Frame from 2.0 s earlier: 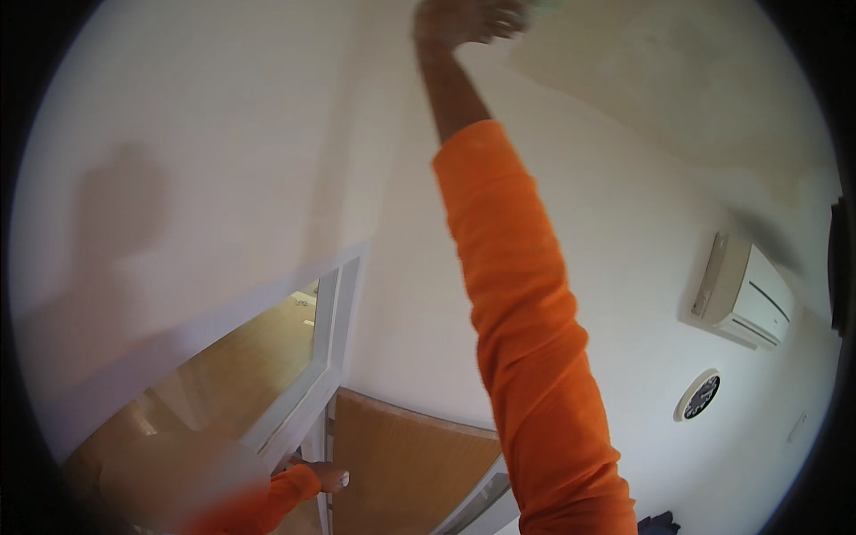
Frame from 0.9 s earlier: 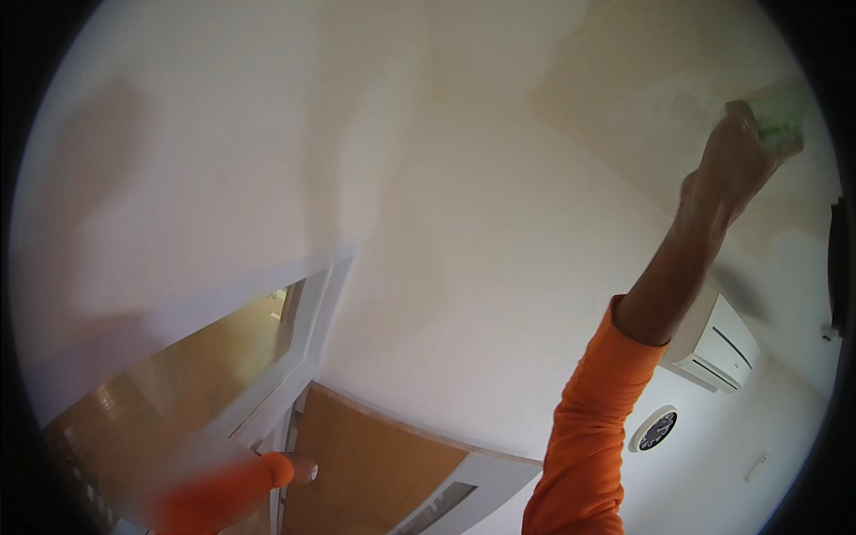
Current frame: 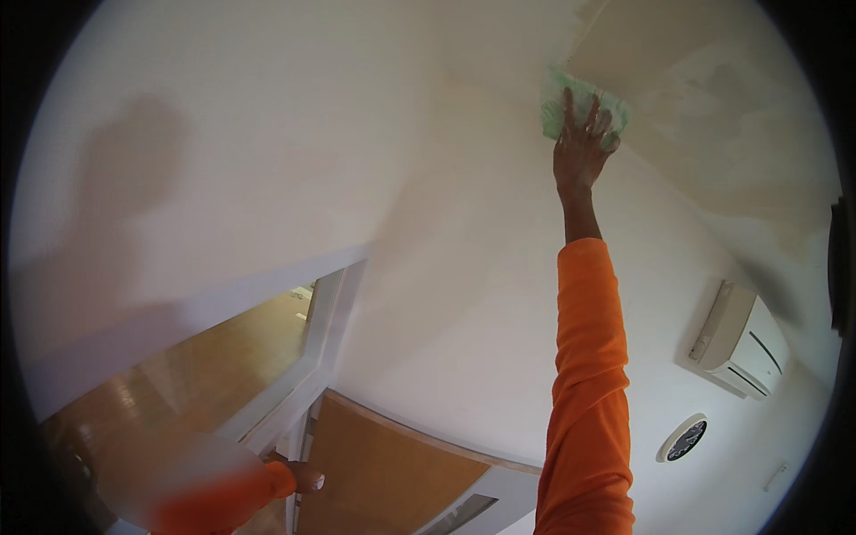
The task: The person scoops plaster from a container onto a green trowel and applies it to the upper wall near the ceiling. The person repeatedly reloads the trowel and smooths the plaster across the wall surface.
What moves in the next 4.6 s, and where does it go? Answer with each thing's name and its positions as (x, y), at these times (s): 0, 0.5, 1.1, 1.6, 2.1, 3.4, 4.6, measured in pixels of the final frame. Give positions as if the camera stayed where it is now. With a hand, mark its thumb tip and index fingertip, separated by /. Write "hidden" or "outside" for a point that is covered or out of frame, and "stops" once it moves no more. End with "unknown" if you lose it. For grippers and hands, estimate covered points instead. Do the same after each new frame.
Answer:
green plastic trowel: (584, 107) (594, 140) (546, 129) hidden hidden (552, 83) (563, 87)
right hand: (567, 130)/(567, 89) (584, 135)/(606, 130) (553, 120)/(578, 127) (509, 59)/(550, 67) (524, 78)/(542, 67) (554, 111)/(543, 100) (543, 100)/(564, 93)

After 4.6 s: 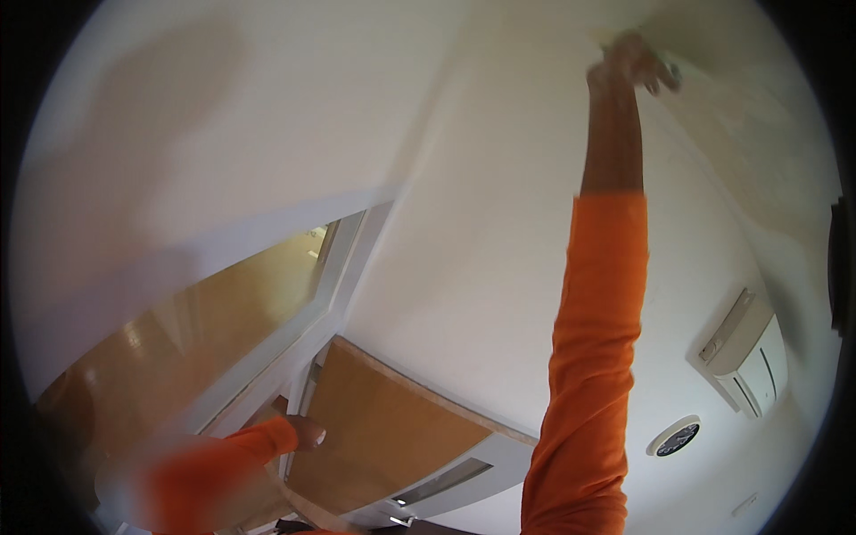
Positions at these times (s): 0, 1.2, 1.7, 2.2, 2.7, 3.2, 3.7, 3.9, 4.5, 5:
green plastic trowel: (645, 60) hidden (540, 507) outside outside outside outside outside outside outside
left hand: (316, 445)/(317, 440) (316, 443)/(317, 439) (314, 450)/(319, 438) outside outside outside outside outside outside outside
right hand: (622, 69)/(643, 67) (816, 240)/(824, 232) (524, 527)/(533, 518) outside outside outside outside outside outside outside

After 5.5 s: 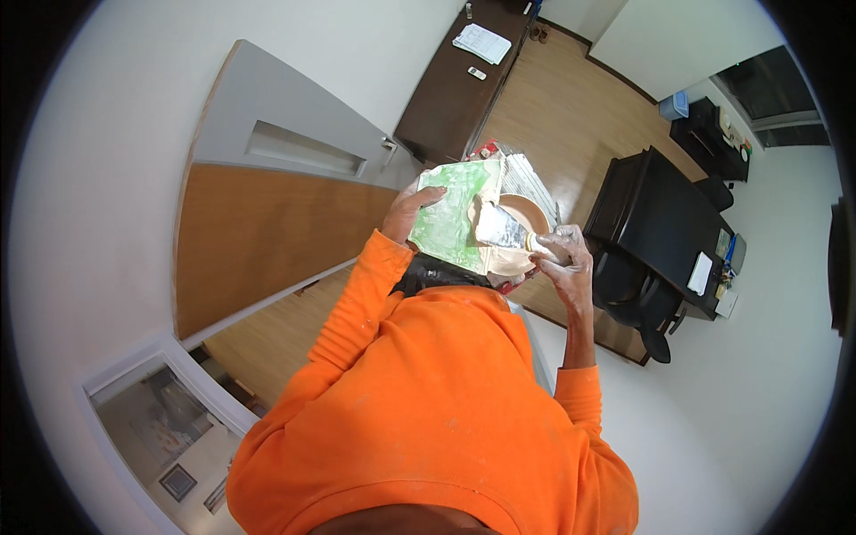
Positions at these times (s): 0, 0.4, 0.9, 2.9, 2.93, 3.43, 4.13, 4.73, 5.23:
green plastic trowel: (456, 213) (447, 195) (430, 146) (437, 235) (438, 234) (436, 219) (440, 221) (466, 204) (486, 200)
metal putty knife: (512, 233) (550, 232) (524, 202) (526, 235) (523, 234) (514, 239) (502, 246) (547, 205) (551, 213)
left hand: (440, 189)/(454, 177) (425, 177)/(428, 158) (402, 165)/(386, 142) (425, 219)/(455, 214) (424, 219)/(455, 214) (419, 208)/(450, 197) (420, 207)/(444, 200) (434, 177)/(457, 173) (455, 195)/(463, 173)
right hand: (536, 260)/(541, 239) (573, 269)/(571, 255) (543, 249)/(547, 231) (541, 233)/(544, 237) (535, 229)/(537, 233) (502, 256)/(506, 254) (524, 258)/(527, 250) (570, 250)/(569, 232) (563, 260)/(567, 244)

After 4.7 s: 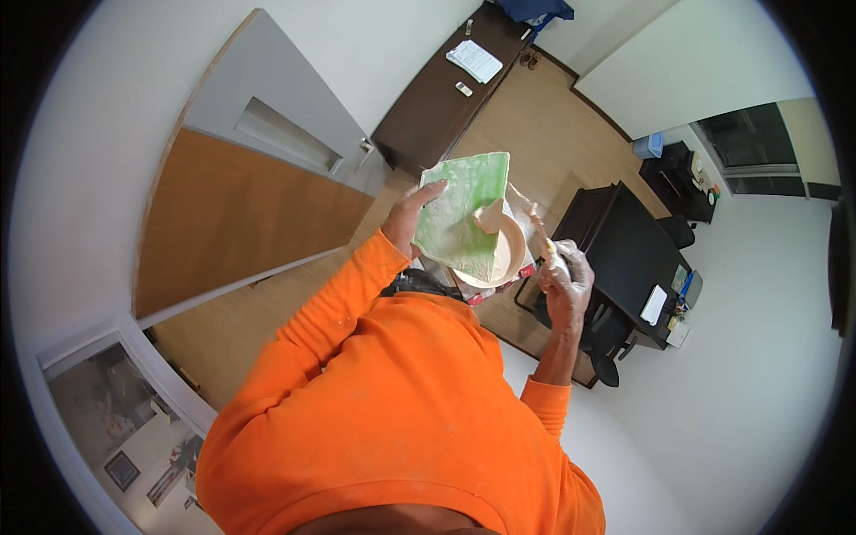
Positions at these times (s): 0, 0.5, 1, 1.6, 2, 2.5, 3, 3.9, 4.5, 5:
green plastic trowel: (463, 213) (482, 211) (433, 120) (359, 88) (299, 147) (274, 138) (255, 143) (257, 143) (124, 56) hidden
left hand: (438, 182)/(457, 182) (455, 202)/(462, 183) (394, 99)/(417, 86) (318, 116)/(338, 92) (280, 152)/(297, 124) (180, 317)/(178, 307) (193, 377)/(190, 375) (189, 374)/(183, 374) stops
right hand: (553, 266)/(552, 250) (542, 275)/(546, 261) (536, 207)/(549, 191) (511, 205)/(528, 168) (312, 254)/(301, 187) (315, 164)/(299, 147) (280, 168)/(270, 167) (277, 159)/(270, 158) (137, 75)/(135, 66) unknown

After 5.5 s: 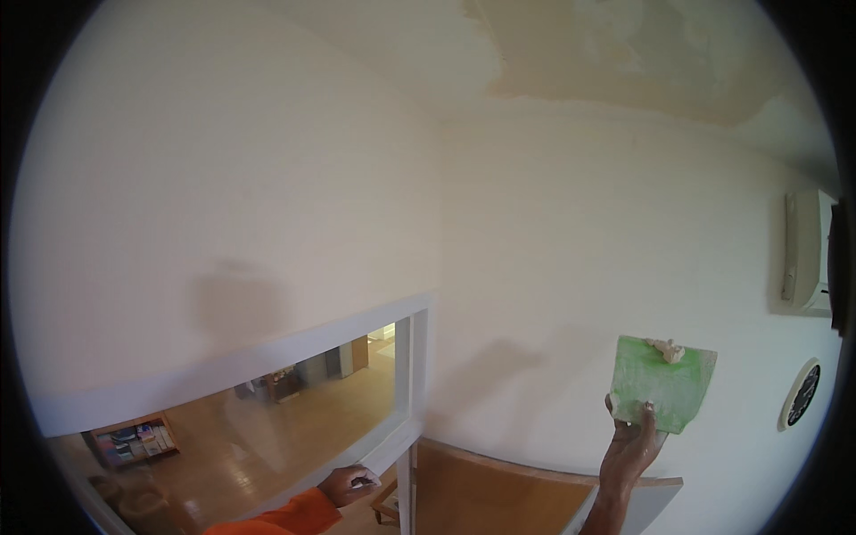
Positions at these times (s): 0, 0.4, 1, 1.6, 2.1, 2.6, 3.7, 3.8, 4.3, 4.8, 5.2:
green plastic trowel: (659, 384) (615, 301) (500, 17) (495, 98) (506, 93) (517, 89) (490, 18) outside (444, 4) (383, 54) (489, 72)
left hand: (376, 489)/(377, 483) (380, 481)/(380, 476) (388, 479)/(386, 475) (388, 475)/(386, 470) (390, 475)/(387, 471) (412, 504)/(410, 496) (412, 498)/(409, 493) (413, 498)/(410, 492) (406, 502)/(405, 496) (403, 507)/(402, 500) (412, 500)/(411, 495)
right hand: (651, 406)/(662, 388) (594, 320)/(609, 307) (453, 29)/(503, 20) (491, 93)/(504, 84) outside (483, 86)/(527, 79) outside outside (373, 23)/(464, 8) (349, 71)/(406, 49) (503, 55)/(504, 52)

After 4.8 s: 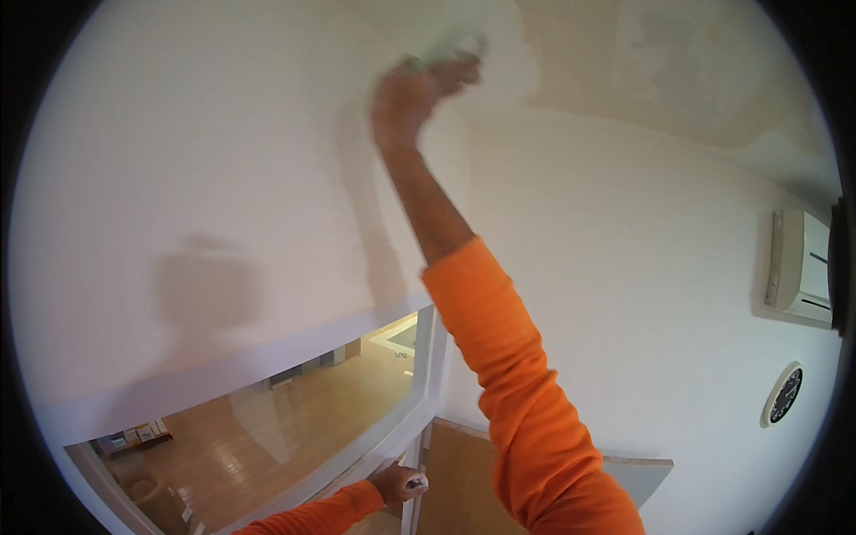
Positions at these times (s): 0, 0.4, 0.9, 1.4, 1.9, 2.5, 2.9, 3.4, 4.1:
green plastic trowel: (448, 51) (541, 81) (543, 28) outside (545, 77) outside outside outside outside
right hand: (413, 62)/(471, 50) (559, 69)/(555, 64) outside outside (558, 58)/(554, 61) outside outside outside outside

